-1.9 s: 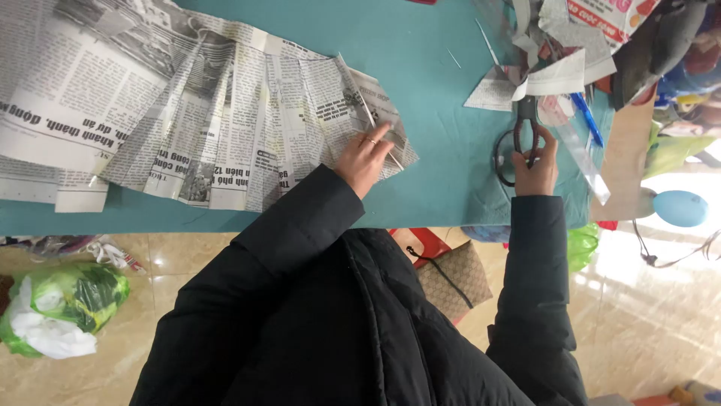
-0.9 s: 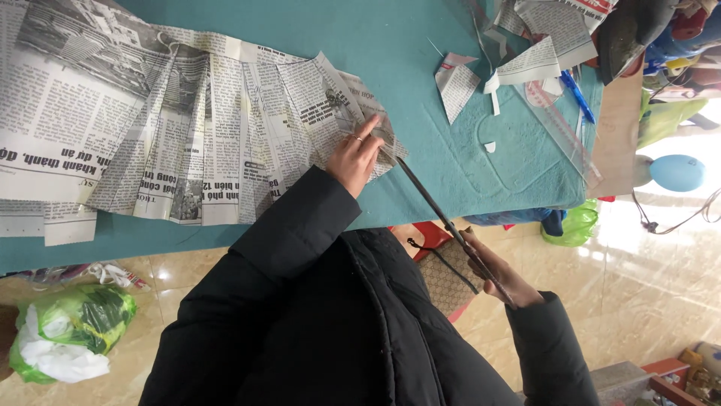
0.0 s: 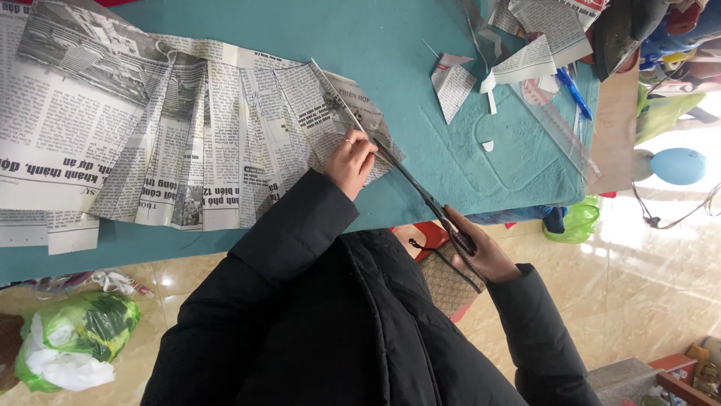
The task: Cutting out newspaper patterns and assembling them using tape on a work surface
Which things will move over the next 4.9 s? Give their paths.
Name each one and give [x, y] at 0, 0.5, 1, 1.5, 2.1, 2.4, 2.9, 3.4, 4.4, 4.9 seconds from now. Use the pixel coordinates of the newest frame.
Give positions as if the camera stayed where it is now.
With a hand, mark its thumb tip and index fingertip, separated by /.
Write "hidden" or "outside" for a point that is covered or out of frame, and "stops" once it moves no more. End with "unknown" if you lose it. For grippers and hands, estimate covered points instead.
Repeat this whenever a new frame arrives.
large black scissors: [426, 196] [416, 184] [411, 172] [404, 162] [388, 141] [386, 138] [392, 130] [420, 166] [318, 195] [400, 144]
pleated newspaper pattern: [206, 133] [207, 133] [208, 133] [208, 133] [207, 133] [207, 134] [199, 132] [200, 142] [217, 154] [208, 154]
left hand: [372, 153]/[372, 154] [371, 154]/[371, 156] [370, 152]/[372, 156] [370, 152]/[372, 159] [372, 151]/[370, 159] [370, 152]/[369, 159] [368, 153]/[376, 126] [388, 190]/[366, 147] [248, 222]/[215, 191] [278, 238]/[259, 204]
right hand: [444, 264]/[447, 206] [431, 248]/[433, 194] [437, 229]/[435, 187] [429, 215]/[426, 178] [403, 183]/[399, 158] [405, 171]/[398, 158] [420, 155]/[394, 147] [443, 199]/[409, 193] [346, 230]/[311, 227] [405, 202]/[379, 166]

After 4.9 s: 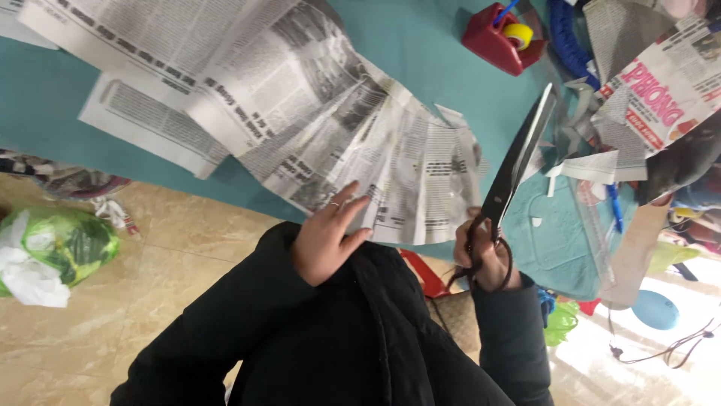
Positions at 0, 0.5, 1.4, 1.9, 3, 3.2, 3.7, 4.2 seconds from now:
large black scissors: [500, 197] [542, 181] [494, 118] [496, 107] stops
piece of clear tape: hidden hidden hidden hidden hidden [521, 62] [516, 97] [409, 100]
left hand: [370, 232]/[370, 198] [509, 195]/[489, 149] [403, 148]/[392, 108] [402, 165]/[404, 115] [405, 163]/[404, 114] [408, 162]/[406, 114] [409, 161]/[395, 112] [408, 166]/[392, 121]
right hand: [491, 243]/[476, 207] [566, 204]/[523, 194] [490, 154]/[502, 119] [526, 82]/[537, 60] [529, 48]/[532, 51] [522, 57]/[529, 59] [515, 89]/[515, 90] [410, 112]/[406, 79]

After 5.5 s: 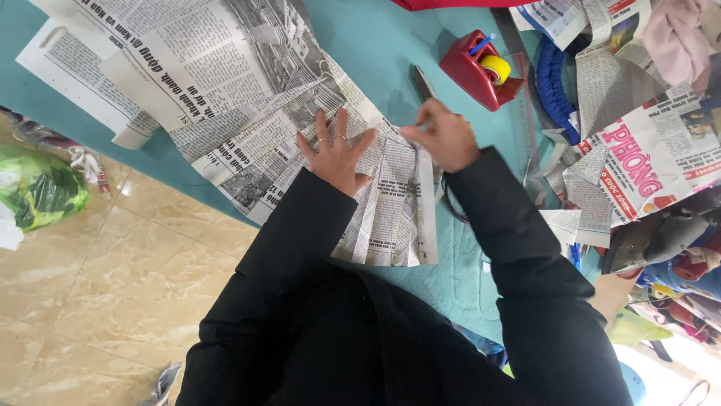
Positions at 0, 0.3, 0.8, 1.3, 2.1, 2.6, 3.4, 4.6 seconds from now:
piece of clear tape: hidden hidden hidden hidden [502, 106] [507, 116] [383, 133] hidden
right hand: [399, 132]/[420, 124] [535, 91]/[540, 85] [515, 76]/[516, 80] [522, 91]/[522, 94] [508, 102]/[510, 103] [514, 119]/[508, 127] [387, 137]/[388, 134] [501, 106]/[512, 94]

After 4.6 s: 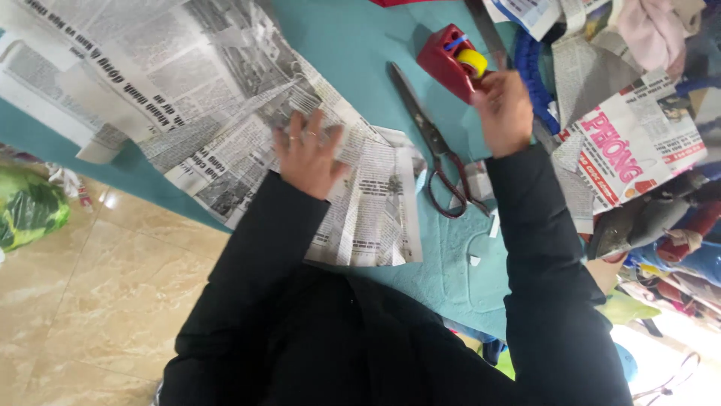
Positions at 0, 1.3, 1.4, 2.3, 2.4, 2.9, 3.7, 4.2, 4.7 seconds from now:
piece of clear tape: hidden [489, 89] [489, 91] [418, 143] [380, 124] [311, 65] [305, 71] [292, 65] hidden
left hand: [345, 170]/[338, 128] [320, 130]/[301, 83] [321, 131]/[302, 83] [312, 140]/[314, 100] [313, 138]/[314, 101] [310, 150]/[299, 94] [311, 150]/[300, 93] [315, 152]/[304, 98] [309, 154]/[303, 99]
right hand: [478, 98]/[488, 86] [495, 84]/[496, 84] [490, 86]/[495, 88] [415, 152]/[429, 125] [375, 142]/[384, 112] [308, 72]/[318, 56] [306, 77]/[319, 74] [288, 88]/[293, 64] [344, 154]/[363, 117]

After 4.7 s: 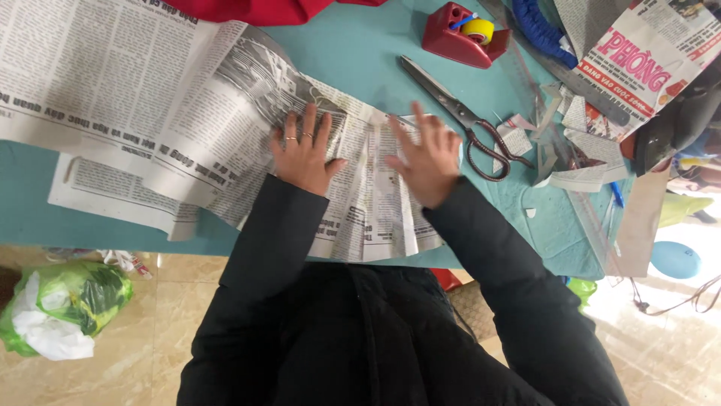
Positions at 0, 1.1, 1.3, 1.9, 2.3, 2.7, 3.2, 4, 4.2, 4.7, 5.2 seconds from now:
large black scissors: [464, 116] [472, 119] [483, 123] [494, 138] stops
pleated newspaper pattern: [310, 156] [311, 188] stops
piece of clear tape: hidden hidden hidden hidden hidden hidden [493, 48] [474, 210] [462, 219] [449, 211] [430, 161]
left hand: [346, 165]/[327, 117] [448, 209]/[438, 180] [442, 193]/[434, 183] [464, 191]/[439, 182] [453, 192]/[438, 179] [450, 192]/[440, 178] [452, 193]/[438, 179] [470, 217]/[452, 204] [460, 218]/[456, 222] [441, 207]/[440, 209] [460, 206]/[439, 181]
right hand: [383, 155]/[392, 116] [490, 149]/[491, 114] [495, 147]/[496, 108] [496, 130]/[497, 103] [499, 20]/[490, 19] [503, 17]/[506, 21] [493, 40]/[497, 42] [473, 209]/[471, 207] [472, 224]/[471, 220] [453, 213]/[451, 204] [432, 165]/[433, 159]

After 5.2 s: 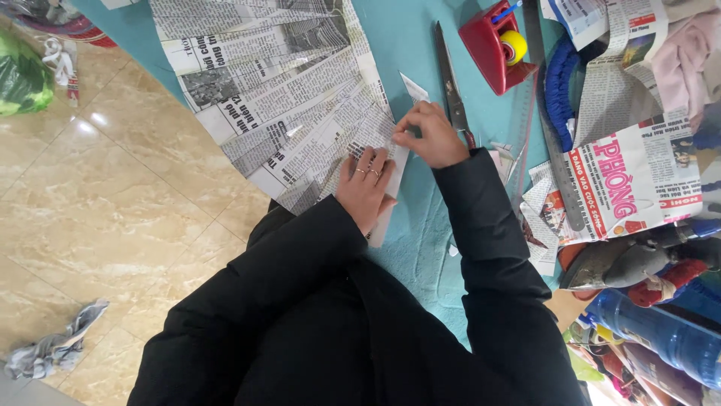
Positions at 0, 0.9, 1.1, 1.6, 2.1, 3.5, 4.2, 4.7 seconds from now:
large black scissors: [456, 111] [456, 111] [456, 111] [456, 111] [463, 116] [453, 188] [441, 169] [439, 166]
narrow newspaper offcut: [415, 89] [415, 89] [415, 89] [421, 99] [424, 111] stops
left hand: [397, 204]/[393, 161] [393, 198]/[392, 160] [389, 204]/[391, 163] [386, 204]/[391, 163] [416, 194]/[392, 153] [391, 162]/[385, 159] stops
right hand: [396, 140]/[401, 135] [388, 133]/[406, 123] [388, 132]/[414, 115] [418, 110]/[434, 106] [458, 173]/[482, 142] [496, 222]/[450, 214] [486, 217]/[451, 191] [471, 214]/[448, 183]

